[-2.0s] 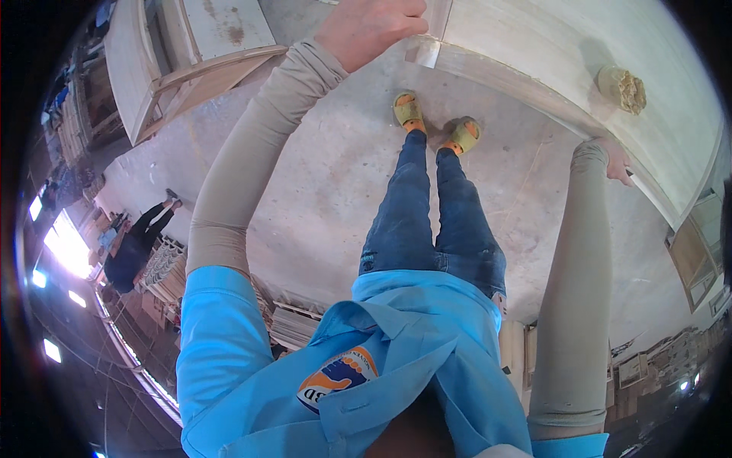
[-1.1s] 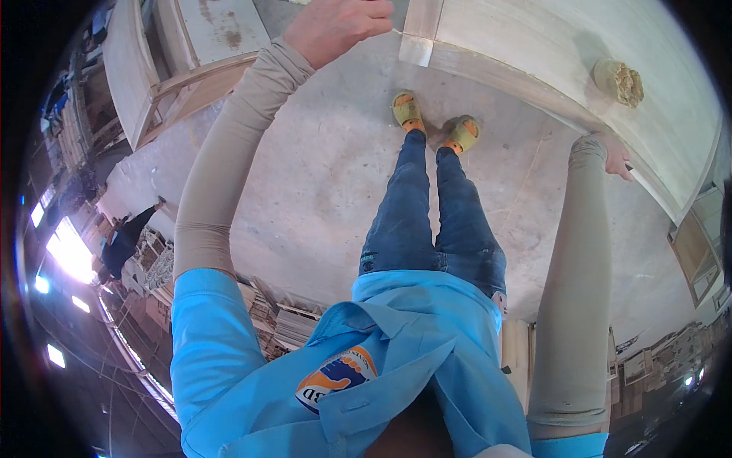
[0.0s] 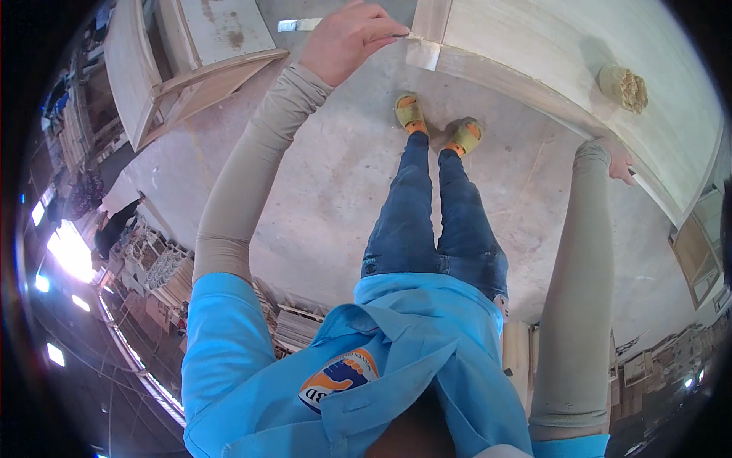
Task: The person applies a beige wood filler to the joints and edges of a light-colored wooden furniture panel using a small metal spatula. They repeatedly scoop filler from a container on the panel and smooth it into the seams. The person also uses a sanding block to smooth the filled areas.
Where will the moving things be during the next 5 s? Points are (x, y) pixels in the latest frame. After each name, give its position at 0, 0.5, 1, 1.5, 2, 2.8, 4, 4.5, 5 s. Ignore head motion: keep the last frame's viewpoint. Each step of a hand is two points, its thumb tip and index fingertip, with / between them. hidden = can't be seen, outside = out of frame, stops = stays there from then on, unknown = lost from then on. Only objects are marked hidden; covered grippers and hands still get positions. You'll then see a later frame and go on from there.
small metal spatula: (349, 30) (356, 30) (362, 29) (361, 31) (362, 27) (356, 13) (365, 28) (344, 23) (363, 26)
left hand: (393, 40)/(398, 33) (392, 41)/(400, 34) (395, 39)/(409, 34) (394, 46)/(406, 40) (401, 43)/(413, 38) (396, 42)/(391, 38) (391, 41)/(404, 38) (376, 34)/(383, 32) (399, 41)/(408, 38)
right hand: (628, 166)/(632, 184) (628, 165)/(633, 182) (629, 167)/(632, 183) (629, 171)/(632, 186) (626, 171)/(630, 184) (626, 165)/(631, 182) (637, 177)/(639, 191) stops

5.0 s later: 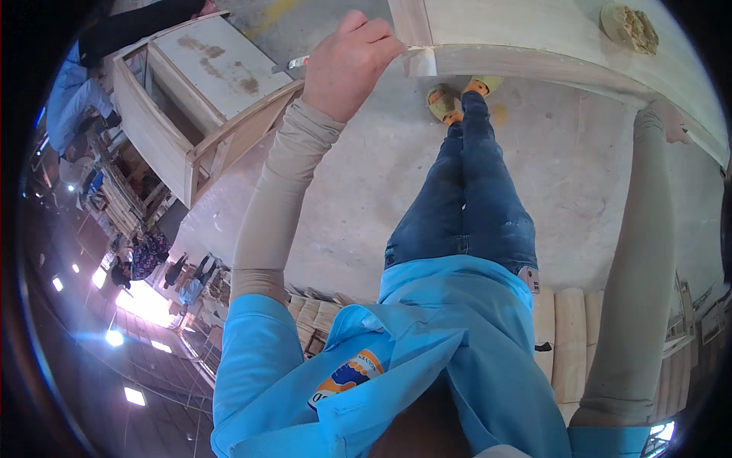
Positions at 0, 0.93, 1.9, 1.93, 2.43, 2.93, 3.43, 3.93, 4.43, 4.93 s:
small metal spatula: (349, 56) (328, 58) (363, 80) (363, 80) (377, 89) (383, 101) (399, 104) (401, 107) (396, 123) (417, 112)
left hand: (390, 57)/(396, 52) (373, 54)/(379, 47) (405, 64)/(409, 56) (405, 64)/(408, 56) (411, 71)/(413, 63) (417, 75)/(417, 69) (424, 68)/(421, 63) (426, 74)/(425, 72) (423, 88)/(423, 83) (431, 82)/(423, 70)

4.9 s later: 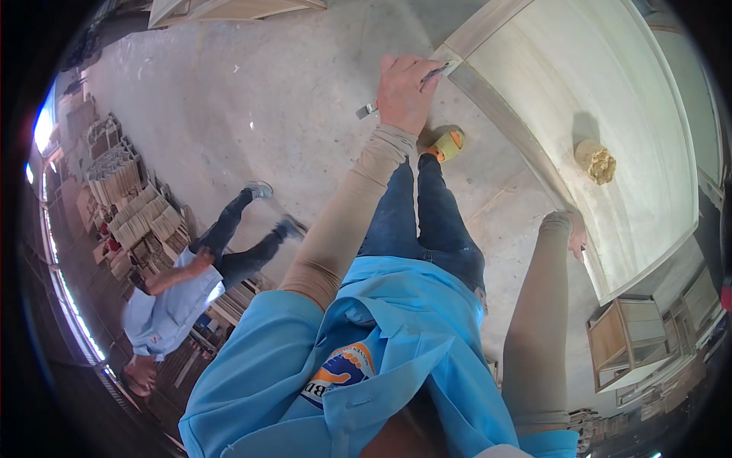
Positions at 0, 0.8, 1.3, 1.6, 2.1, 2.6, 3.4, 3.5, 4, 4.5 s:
small metal spatula: (406, 88) (413, 96) (412, 98) (415, 95) (417, 98) (419, 87) (410, 88) (403, 97) (403, 102) (409, 103)
left hand: (435, 79)/(439, 68) (438, 88)/(448, 74) (438, 90)/(448, 76) (441, 91)/(450, 81) (443, 88)/(449, 81) (440, 87)/(442, 76) (422, 83)/(423, 73) (428, 82)/(432, 72) (425, 96)/(438, 84) (435, 94)/(441, 86)

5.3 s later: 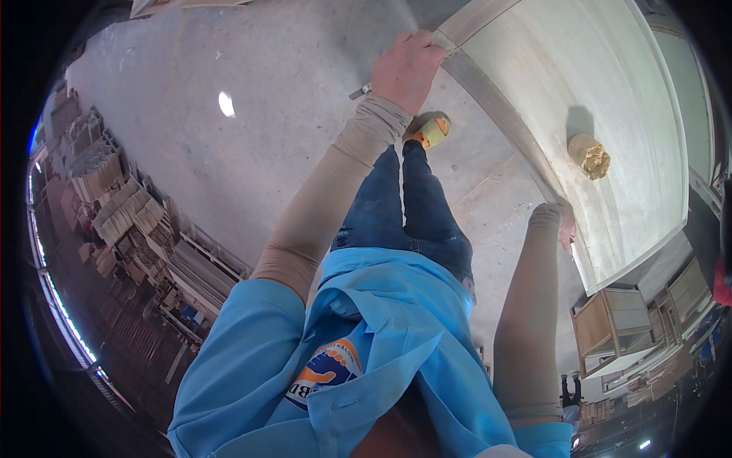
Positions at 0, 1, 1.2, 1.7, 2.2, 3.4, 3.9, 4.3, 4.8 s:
small metal spatula: (404, 71) (381, 72) (382, 77) (401, 71) (396, 73) (405, 78) (406, 72) (418, 69) (427, 73)
small sanding block: hidden hidden hidden hidden hidden hidden (599, 265) (601, 241) (598, 232)
left hand: (438, 62)/(444, 57) (421, 67)/(422, 66) (423, 64)/(427, 61) (438, 64)/(442, 60) (430, 65)/(440, 56) (440, 71)/(449, 66) (431, 69)/(443, 56) (435, 65)/(445, 58) (439, 70)/(449, 63)
right hand: (574, 240)/(570, 255) (571, 240)/(567, 255) (574, 241)/(570, 256) (573, 237)/(571, 251) (573, 234)/(569, 250) (579, 232)/(574, 247) (605, 261)/(607, 264) (598, 234)/(610, 243) (596, 229)/(609, 236)

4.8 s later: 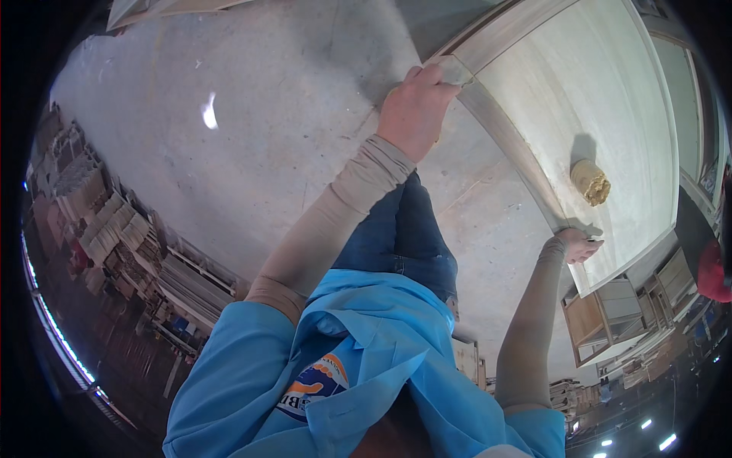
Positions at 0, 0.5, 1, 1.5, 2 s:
small metal spatula: (435, 101) (426, 98) (560, 125) (581, 144) (552, 143)
left hand: (447, 98)/(458, 90) (442, 100)/(454, 91) (579, 166)/(580, 164) (590, 169)/(589, 165) (584, 172)/(580, 163)
right hand: (589, 236)/(601, 241) (584, 235)/(597, 238) (579, 230)/(595, 234) stops

